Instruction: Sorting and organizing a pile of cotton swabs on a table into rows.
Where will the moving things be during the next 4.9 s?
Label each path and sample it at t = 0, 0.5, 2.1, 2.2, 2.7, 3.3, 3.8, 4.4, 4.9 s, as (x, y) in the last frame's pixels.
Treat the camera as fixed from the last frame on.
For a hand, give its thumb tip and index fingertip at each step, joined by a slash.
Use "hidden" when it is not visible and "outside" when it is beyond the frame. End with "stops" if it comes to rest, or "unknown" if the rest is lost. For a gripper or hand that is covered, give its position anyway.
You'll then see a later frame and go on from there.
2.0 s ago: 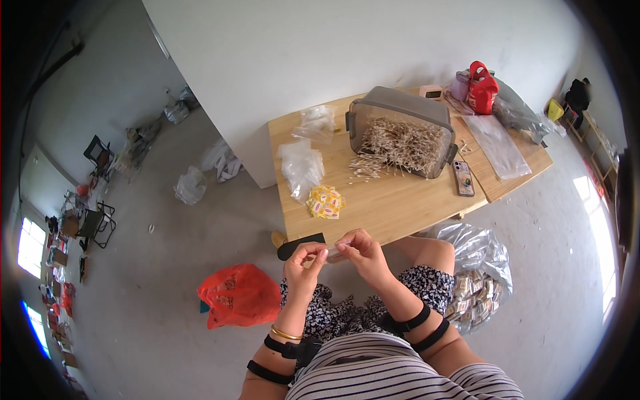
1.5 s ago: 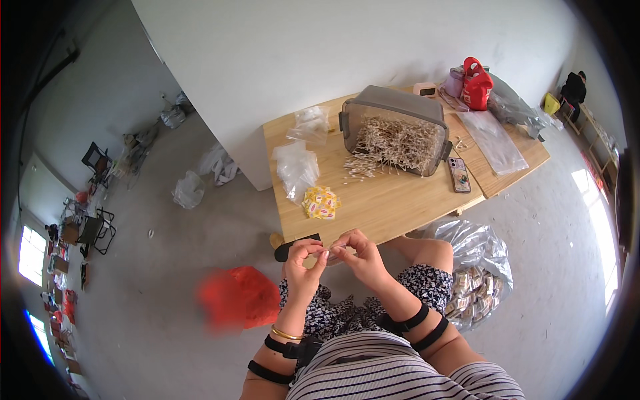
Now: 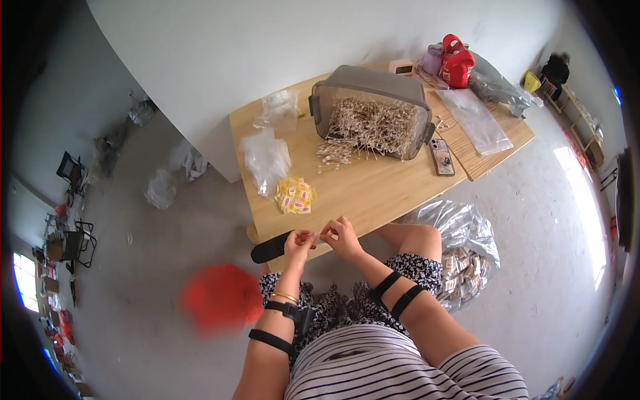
small clear packet filled with cotton swabs: (317, 242) (302, 252) (477, 290) (474, 287) hidden hidden hidden hidden hidden
small empty clear plastic bag: hidden hidden hidden hidden hidden hidden (264, 193) (284, 204) (306, 249)
left hand: (318, 233)/(312, 234) (294, 262)/(291, 254) (297, 288)/(293, 273) (297, 287)/(293, 272) (312, 287)/(311, 273) (279, 234)/(279, 230) (264, 203)/(258, 205) (267, 211)/(262, 214) (308, 268)/(292, 242)
right hand: (320, 238)/(323, 229) (326, 246)/(328, 244) (462, 279)/(460, 281) (455, 292)/(455, 293) (452, 271)/(453, 272) (371, 228)/(364, 229) (339, 260)/(332, 262) (328, 253)/(322, 260) (320, 251)/(322, 252)

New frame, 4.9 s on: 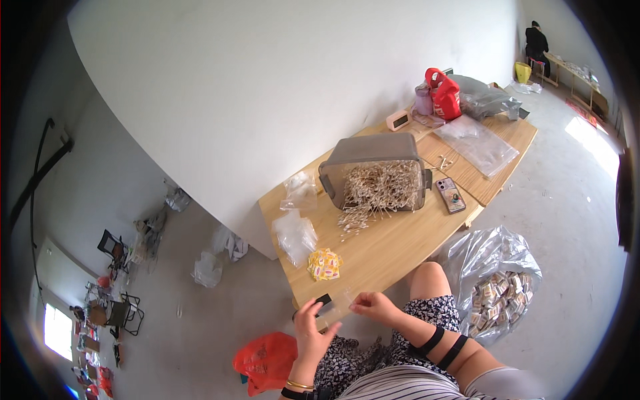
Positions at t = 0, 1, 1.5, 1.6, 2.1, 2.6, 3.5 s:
small empty clear plastic bag: (335, 308) (351, 326) (346, 332) (344, 336) (299, 339) (292, 327) (302, 316)
left hand: (338, 323)/(320, 303) (356, 332)/(345, 309) (356, 335)/(343, 313) (353, 338)/(340, 317) (313, 342)/(300, 324) (305, 336)/(294, 319) (317, 326)/(307, 304)
right hand: (350, 308)/(352, 308) (349, 321)/(347, 322) (348, 325)/(347, 328) (346, 329)/(346, 331) (358, 327)/(360, 329) (367, 326)/(370, 329) (370, 328)/(373, 331)

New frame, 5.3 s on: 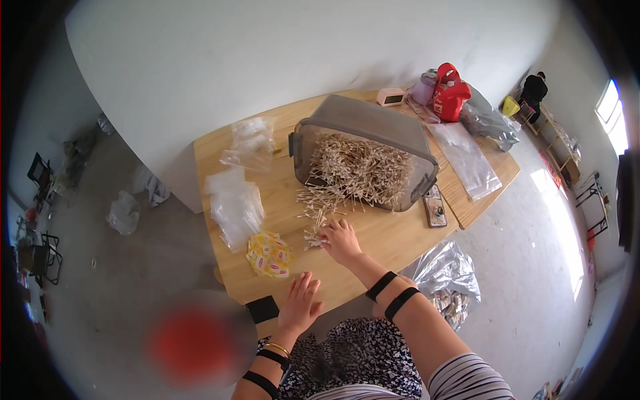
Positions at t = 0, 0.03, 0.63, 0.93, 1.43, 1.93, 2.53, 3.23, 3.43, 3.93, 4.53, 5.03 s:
handful of wooden cotton swabs: (316, 236) (316, 240) (327, 261) (328, 258) (323, 263) (326, 262) (326, 260) (318, 268) (325, 267) stops
left hand: (322, 303)/(317, 281) (322, 303)/(317, 281) (331, 282)/(319, 226) (330, 283)/(322, 236) (322, 280)/(310, 243) (326, 277)/(318, 253) (324, 269)/(319, 254) (319, 279)/(308, 256) (320, 280)/(313, 255) (323, 285)/(314, 259) (334, 285)/(314, 259) (329, 276)/(311, 250)
right hand: (323, 242)/(323, 233) (324, 246)/(323, 238) (336, 274)/(328, 249) (337, 275)/(332, 243) (334, 274)/(327, 249) (333, 263)/(335, 243) (336, 263)/(342, 260) (330, 254)/(327, 251) (343, 249)/(337, 244) (341, 258)/(337, 249) stops

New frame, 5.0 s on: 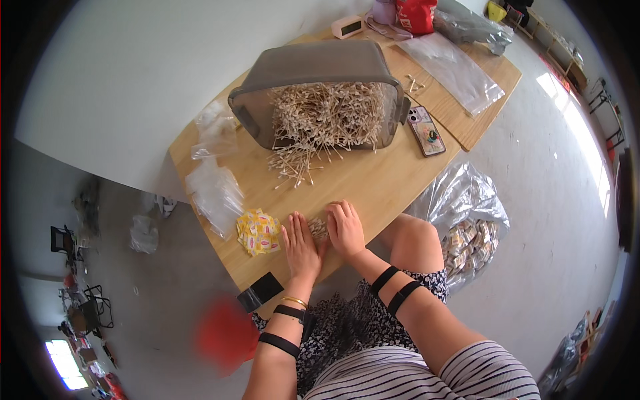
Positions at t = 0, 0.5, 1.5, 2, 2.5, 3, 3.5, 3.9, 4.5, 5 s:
right hand: (331, 218)/(329, 210) (330, 218)/(328, 210) (306, 223)/(300, 210) (334, 207)/(337, 192) stops

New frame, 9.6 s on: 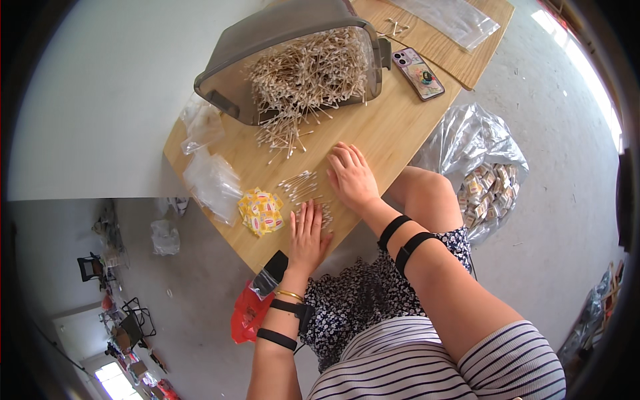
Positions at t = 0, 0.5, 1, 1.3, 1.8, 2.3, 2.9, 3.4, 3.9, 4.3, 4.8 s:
handful of wooden cotton swabs: (306, 199) (310, 201) (307, 198) (308, 199) (308, 198) (314, 204) (317, 199) (315, 196) (321, 201) (310, 195) (317, 201)
left hand: (331, 235)/(316, 205) (330, 236)/(304, 200) (336, 222)/(305, 190) (342, 231)/(316, 203) (342, 226)/(316, 201) (349, 233)/(322, 208) (350, 224)/(320, 199) (347, 219)/(320, 197) (344, 224)/(314, 199) (340, 222)/(314, 197) (343, 218)/(310, 195)
right hand: (330, 170)/(331, 156) (329, 170)/(331, 156) (331, 171)/(332, 156) (331, 171)/(332, 155) (331, 170)/(332, 156) (333, 167)/(334, 154) (337, 167)/(336, 152) (329, 202)/(321, 190) (331, 203)/(322, 190) (321, 209)/(310, 196) (348, 180)/(344, 164)

